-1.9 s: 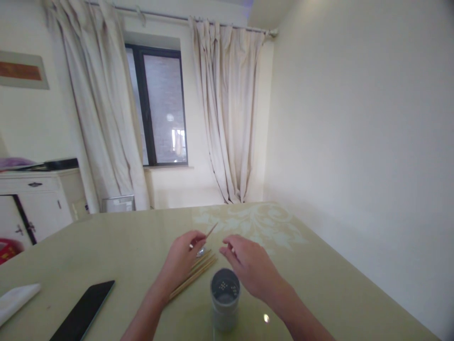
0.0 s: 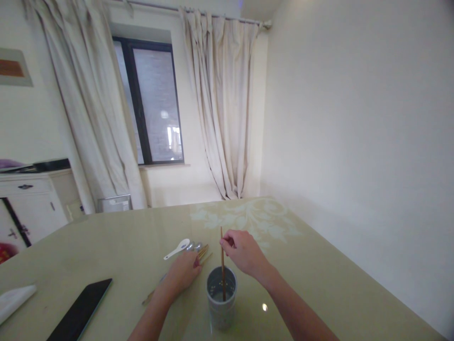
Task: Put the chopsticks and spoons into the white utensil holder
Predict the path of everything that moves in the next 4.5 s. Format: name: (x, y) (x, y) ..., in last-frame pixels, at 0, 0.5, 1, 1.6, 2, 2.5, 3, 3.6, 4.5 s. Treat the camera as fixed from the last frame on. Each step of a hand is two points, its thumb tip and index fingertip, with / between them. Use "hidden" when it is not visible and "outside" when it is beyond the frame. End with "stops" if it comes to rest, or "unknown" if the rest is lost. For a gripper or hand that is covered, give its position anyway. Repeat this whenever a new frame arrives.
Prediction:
white utensil holder: (221, 297) (221, 297) (221, 297) (222, 296) (220, 277) stops
wooden chopstick: (223, 264) (222, 266) (223, 270) (222, 262) (218, 250) stops
wooden chopstick: hidden (196, 243) (220, 251) (235, 243) (225, 246) (228, 244) (225, 247) stops
wooden chopstick: hidden hidden hidden hidden hidden hidden hidden (178, 282) (242, 223)
left hand: (196, 267)/(198, 267) (204, 232)/(202, 236) (221, 237)/(224, 236) (214, 323)/(224, 272) (218, 294)/(222, 262) (218, 291)/(223, 261) unknown
right hand: (222, 241)/(222, 247) (222, 232)/(217, 233) (231, 224)/(230, 229) (239, 219)/(239, 223) (228, 231)/(227, 234) (228, 230)/(227, 232) (226, 232)/(226, 235) (225, 230)/(226, 232) (252, 205)/(251, 208)

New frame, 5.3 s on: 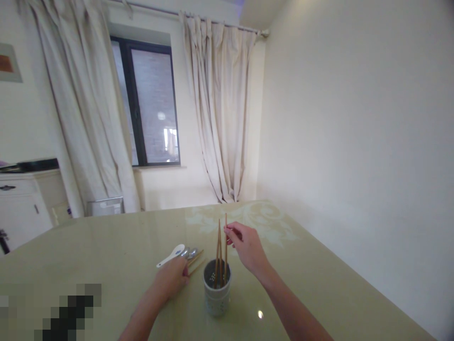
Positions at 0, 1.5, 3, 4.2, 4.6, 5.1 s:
small metal spoon: (192, 254) (192, 254) (192, 254) (192, 254) (189, 255) (211, 224)
wooden chopstick: hidden hidden (188, 262) (232, 234) (225, 251) (225, 253)
left hand: (181, 278)/(185, 276) (183, 267)/(184, 270) (178, 270)/(182, 269) (185, 254)/(185, 258) (175, 265)/(177, 267) (202, 239)/(200, 243)
right hand: (225, 229)/(222, 234) (228, 235)/(226, 246) (222, 233)/(220, 239) (237, 220)/(236, 229) (228, 234)/(228, 248) (226, 228)/(226, 240)

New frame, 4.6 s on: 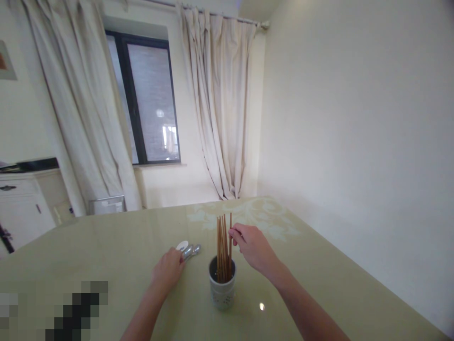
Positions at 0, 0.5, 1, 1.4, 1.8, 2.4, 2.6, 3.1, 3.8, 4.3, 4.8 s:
white utensil holder: (222, 283) (222, 283) (222, 283) (222, 283) (222, 283) (222, 283) (222, 283) (222, 283) (222, 283) (222, 283) (234, 278)
white ceramic spoon: (181, 246) (181, 246) (181, 246) (181, 246) (181, 247) (181, 249) (182, 251) (218, 227) (231, 262) (230, 275) (238, 268)
small metal spoon: (194, 251) (215, 221) (239, 232) (225, 247) (223, 245) (223, 245) (223, 245) (223, 245) (223, 245) (223, 245) (238, 242)
large metal spoon: (187, 253) (187, 253) (187, 253) (185, 256) (209, 231) (226, 250) (224, 256) (222, 255) (220, 260) (216, 259) (232, 251)
wooden chopstick: (230, 246) (231, 248) (231, 248) (231, 248) (231, 248) (231, 248) (231, 248) (231, 248) (231, 248) (231, 248) (247, 242)
left hand: (180, 261)/(182, 263) (206, 236)/(205, 239) (185, 251)/(186, 255) (179, 261)/(180, 265) (209, 237)/(205, 241) (173, 256)/(177, 253) (175, 258)/(179, 259) (207, 229)/(206, 229) (220, 250)/(221, 239) (211, 245)/(208, 235) (216, 247)/(218, 244)
right hand: (232, 230)/(232, 244) (230, 224)/(231, 235) (239, 220)/(238, 227) (230, 236)/(229, 241) (225, 229)/(222, 228) (230, 232)/(230, 240) (224, 241)/(227, 252) (227, 226)/(224, 226) (234, 250)/(236, 253) (232, 259)/(239, 234) (228, 284)/(232, 253)

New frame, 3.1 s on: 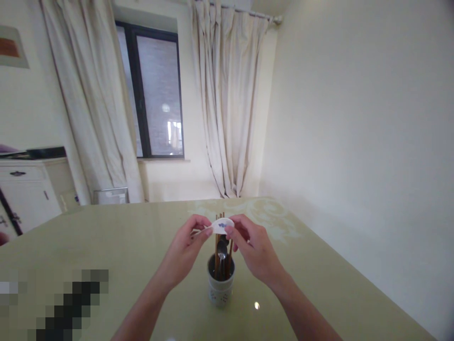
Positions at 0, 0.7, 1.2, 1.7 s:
white utensil holder: (221, 281) (221, 281) (221, 281) (233, 278)
white ceramic spoon: (219, 226) (231, 262) (229, 274) (238, 269)
small metal spoon: (224, 242) (224, 242) (224, 242) (238, 242)
large metal spoon: (222, 255) (220, 260) (216, 258) (232, 251)
wooden chopstick: (231, 251) (231, 251) (231, 251) (249, 245)
left hand: (208, 227)/(207, 227) (220, 249)/(221, 238) (211, 243)/(209, 234) (216, 246)/(219, 243)
right hand: (228, 226)/(225, 225) (235, 250)/(236, 253) (232, 259)/(240, 234) (226, 284)/(232, 253)

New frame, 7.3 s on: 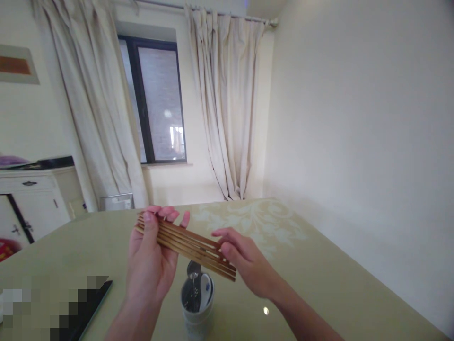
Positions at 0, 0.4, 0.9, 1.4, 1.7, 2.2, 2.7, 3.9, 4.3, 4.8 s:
white utensil holder: (198, 309) (198, 309) (198, 309) (198, 309) (198, 309) (197, 308) (217, 297) (227, 285) stops
white ceramic spoon: (205, 290) (205, 290) (205, 290) (205, 290) (205, 290) (206, 290) (222, 279) (230, 270) stops
small metal spoon: (197, 264) (197, 264) (197, 264) (197, 264) (197, 264) (201, 257) (213, 248) (224, 244) stops
large metal spoon: (194, 276) (194, 276) (194, 276) (194, 276) (194, 276) (196, 272) (212, 263) (220, 253) (173, 228) (183, 256)
bundle of wooden chopsticks: (186, 245) (197, 260) (196, 242) (199, 254) (171, 230) (177, 268) hidden (181, 280) stops
left hand: (149, 208)/(155, 210) (164, 212)/(168, 213) (192, 217)/(196, 222) (197, 232)/(198, 227) (180, 219)/(182, 216) (196, 254)/(193, 253) unknown
right hand: (223, 239)/(215, 241) (208, 283)/(213, 286) (218, 243)/(217, 260) (267, 237)/(237, 226) (223, 240)/(223, 249) (208, 282)/(208, 279) (231, 276)/(221, 272) (226, 238)/(228, 244) (225, 239)/(222, 244) (228, 235)/(225, 239)

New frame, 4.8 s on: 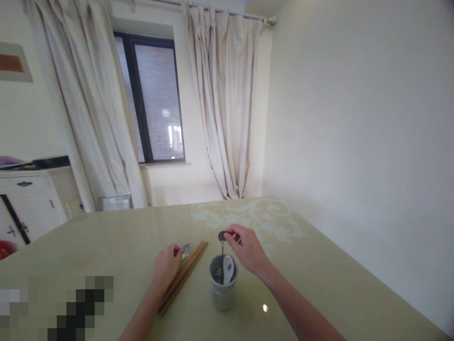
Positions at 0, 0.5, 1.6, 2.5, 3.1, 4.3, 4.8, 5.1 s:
white ceramic spoon: (228, 269) (228, 269) (230, 269) (176, 237) (168, 252) (162, 257) stops
small metal spoon: (223, 243) (231, 224) (183, 252) (183, 252) (183, 252) hidden hidden hidden
wooden chopstick: hidden hidden hidden hidden hidden (192, 269) (237, 224) (232, 253)
left hand: (182, 250)/(182, 255) (224, 232)/(229, 235) (177, 248)/(178, 251) (175, 238)/(176, 241) (164, 253)/(164, 257) (195, 257)/(195, 261) (207, 237)/(208, 246) (186, 267)/(190, 267)
right hand: (226, 233)/(223, 238) (240, 218)/(235, 217) (233, 253)/(232, 257) (225, 247)/(226, 245) (232, 255)/(229, 259) (228, 247)/(230, 256) (242, 218)/(237, 221) (233, 237)/(234, 250)

